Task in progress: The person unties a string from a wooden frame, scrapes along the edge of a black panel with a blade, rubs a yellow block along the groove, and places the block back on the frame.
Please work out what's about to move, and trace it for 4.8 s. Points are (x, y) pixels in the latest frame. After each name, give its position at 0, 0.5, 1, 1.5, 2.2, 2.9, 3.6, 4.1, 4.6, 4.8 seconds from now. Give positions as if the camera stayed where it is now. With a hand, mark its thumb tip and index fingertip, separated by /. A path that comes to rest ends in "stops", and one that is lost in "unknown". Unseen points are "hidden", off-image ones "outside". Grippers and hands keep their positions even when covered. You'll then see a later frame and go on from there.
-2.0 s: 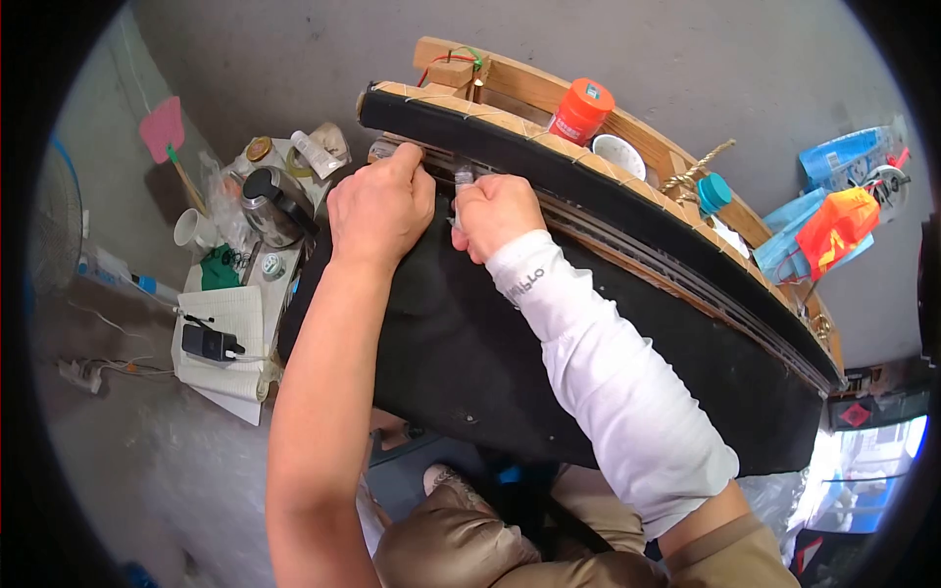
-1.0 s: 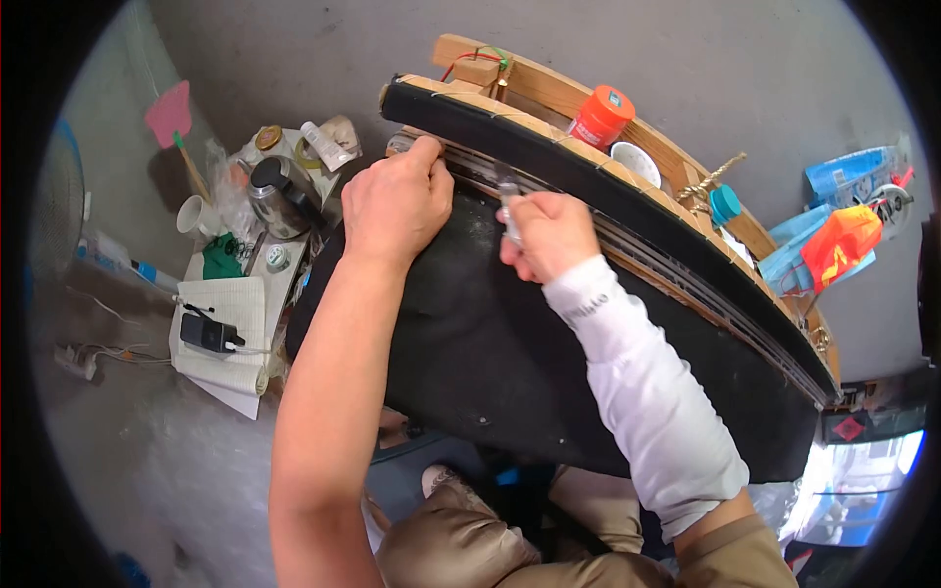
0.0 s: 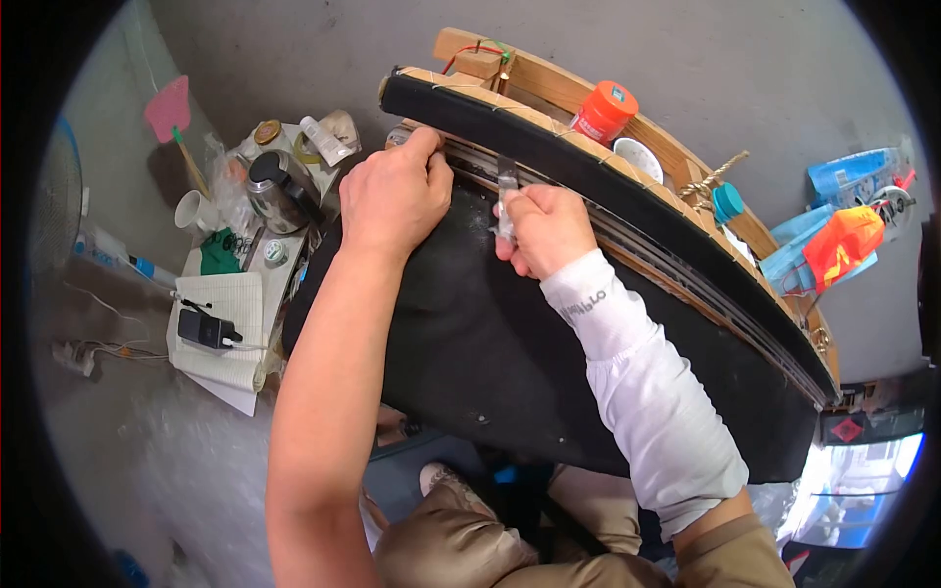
small metal blade with taped handle: (507, 194) (439, 164) (395, 161) (406, 157) (386, 141) (399, 144) (472, 177) (489, 185) (585, 275) (599, 286)
left hand: (434, 155)/(432, 150) (375, 140)/(370, 134) (355, 138)/(356, 137) (381, 132)/(376, 150) (373, 135)/(369, 157) (393, 146)/(382, 166) (453, 175)/(435, 196) (468, 174)/(442, 194) (563, 304)/(556, 292) (523, 234)/(519, 220)
right hand: (506, 191)/(494, 218) (441, 170)/(429, 196) (400, 157)/(389, 183) (401, 157)/(393, 187) (553, 315)/(545, 295) (553, 330)/(543, 316) (543, 331)/(540, 318) (544, 330)/(543, 319) (582, 295)/(569, 270) (608, 271)/(586, 274)

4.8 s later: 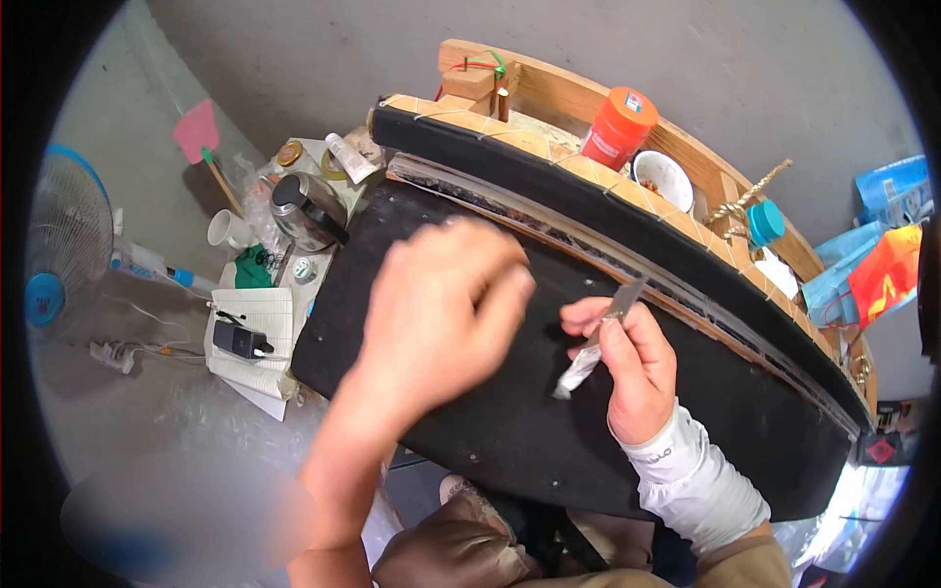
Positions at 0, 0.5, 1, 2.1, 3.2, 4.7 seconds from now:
small metal blade with taped handle: (600, 335) (552, 344) (701, 351) (605, 294) (555, 259) (546, 259)
left hand: (512, 280)/(509, 263) (502, 228)/(501, 189) unknown
right hand: (610, 320)/(588, 320) (573, 359)/(561, 351) (710, 340)/(688, 346) (619, 272)/(604, 263) (549, 251)/(545, 235) (550, 246)/(530, 242)

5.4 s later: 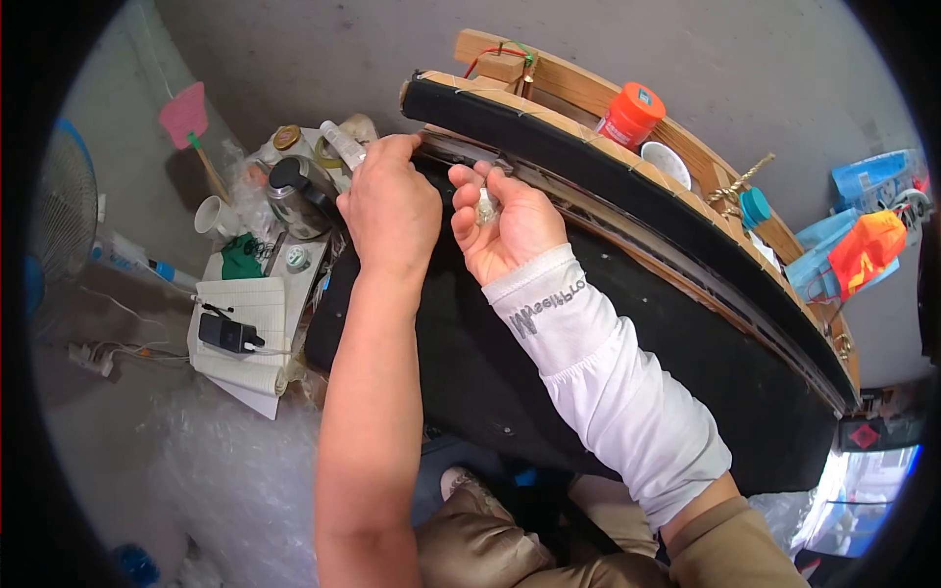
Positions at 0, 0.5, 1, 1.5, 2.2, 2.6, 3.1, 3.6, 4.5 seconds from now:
small metal blade with taped handle: (488, 193) (484, 192) (439, 179) (459, 183) (740, 309) (793, 351) (819, 383) (832, 403) (835, 407)
left hand: (403, 168)/(413, 141) (407, 173)/(411, 140) (409, 178)/(409, 145) (377, 157)/(375, 136) (419, 157)/(413, 134) (396, 153)/(393, 127) (374, 145)/(367, 121) (527, 271)/(491, 222) (537, 292)/(499, 255)
right hand: (497, 165)/(476, 164) (492, 165)/(475, 166) (435, 151)/(422, 153) (461, 169)/(448, 165) (741, 310)/(740, 306) (796, 352)/(796, 351) (820, 382)/(820, 382) (831, 402)/(831, 401) (834, 405)/(834, 406)

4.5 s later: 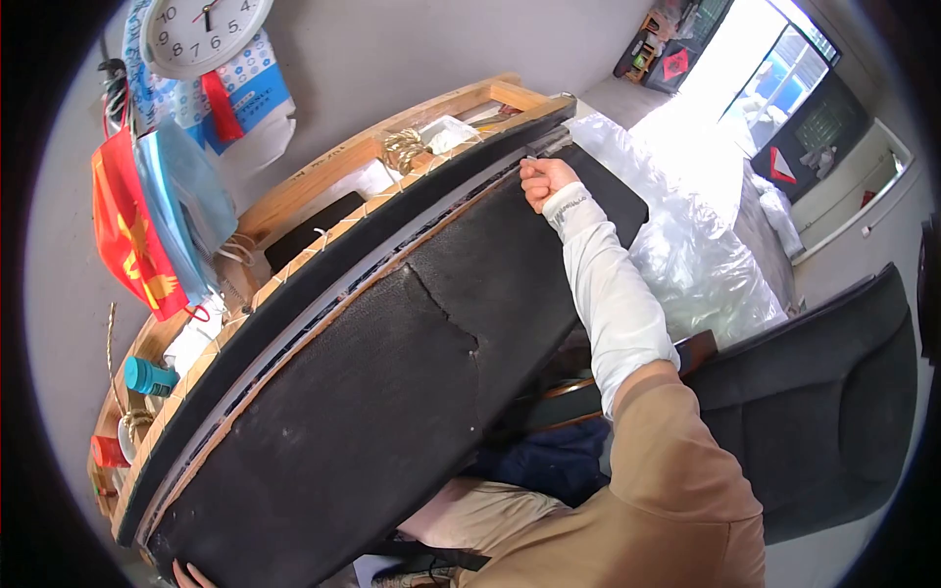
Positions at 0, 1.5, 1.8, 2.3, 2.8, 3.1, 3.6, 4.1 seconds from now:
small metal blade with taped handle: (529, 159) (430, 227) (321, 317) (193, 464) (170, 530) (196, 523) (201, 535) (204, 535)
left hand: (188, 563)/(176, 561) (188, 568)/(175, 562) (192, 569)/(175, 562) (196, 570)/(179, 564) (195, 574)/(182, 566) (195, 573)/(181, 566) (162, 533)/(140, 528) (156, 537)/(140, 534)
right hand: (525, 158)/(524, 161) (425, 222)/(442, 246) (313, 316)/(343, 335) (190, 466)/(220, 475) (169, 532)/(189, 532) (202, 530)/(209, 525) stops

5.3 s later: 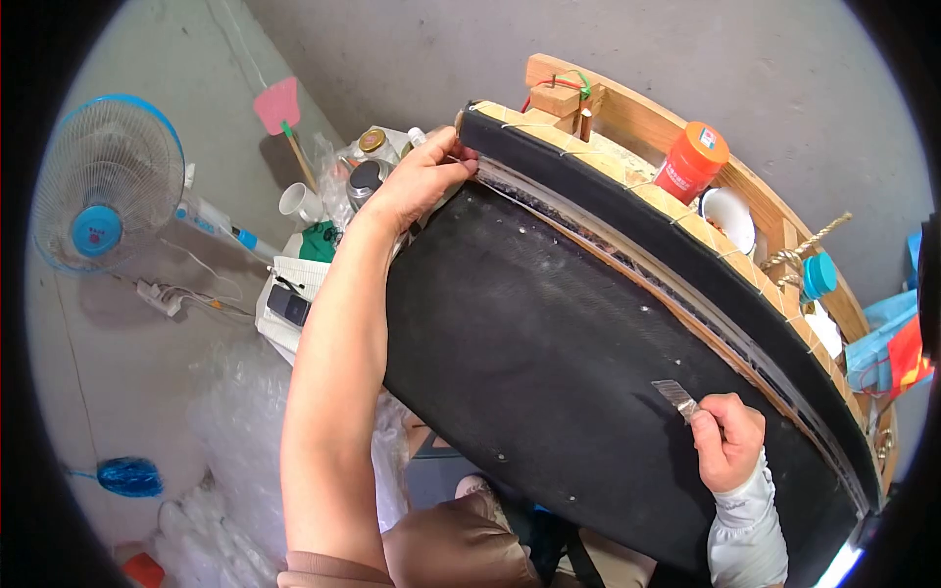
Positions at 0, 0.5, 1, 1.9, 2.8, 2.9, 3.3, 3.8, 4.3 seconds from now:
small metal blade with taped handle: (684, 404) (685, 403) (686, 421) (546, 364) (554, 378) stops
left hand: (473, 166)/(477, 155) (477, 155)/(492, 141) (443, 199)/(440, 186) (462, 176)/(472, 177) (468, 177)/(466, 175) stops
right hand: (693, 416)/(699, 417) (694, 415)/(699, 418) (688, 427)/(693, 424) (554, 371)/(555, 353) (557, 388)/(561, 370) stops

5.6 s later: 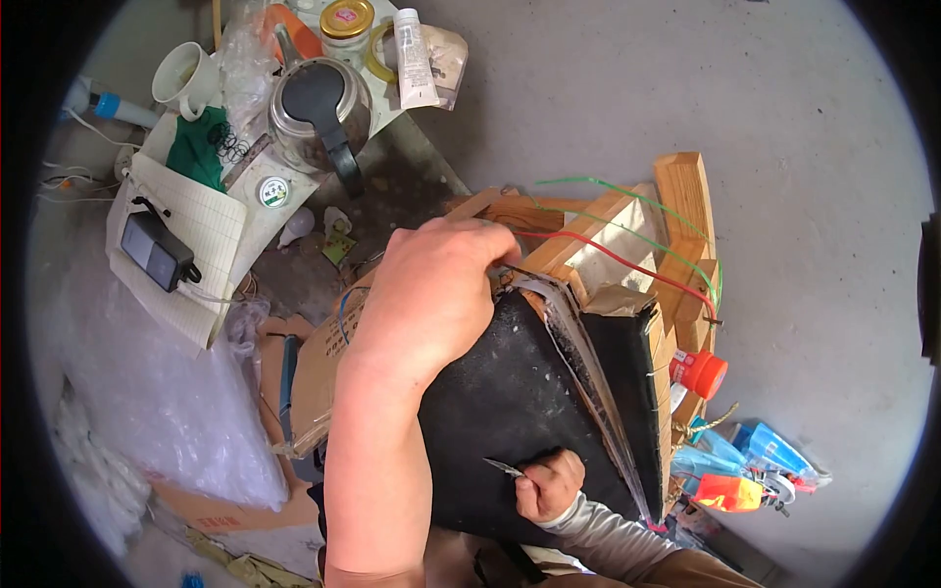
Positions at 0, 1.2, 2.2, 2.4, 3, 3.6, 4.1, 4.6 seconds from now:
small metal blade with taped handle: (510, 469) (558, 544) (624, 540) hidden hidden hidden hidden hidden
yellow block: hidden hidden (666, 511) (666, 511) (666, 511) (667, 497) (629, 548) (615, 546)
left hand: (469, 262)/(501, 239) (593, 432)/(613, 399) (563, 505)/(584, 490) (565, 503)/(583, 488) (581, 511)/(595, 499) (573, 511)/(595, 499) (572, 505)/(586, 493) (570, 506)/(585, 495)
right hand: (518, 473)/(526, 473) (566, 541)/(568, 544) (622, 545)/(624, 541) (670, 545)/(672, 544) (676, 495)/(675, 493) (658, 493)/(662, 489) (623, 544)/(631, 543) (594, 548)/(615, 541)

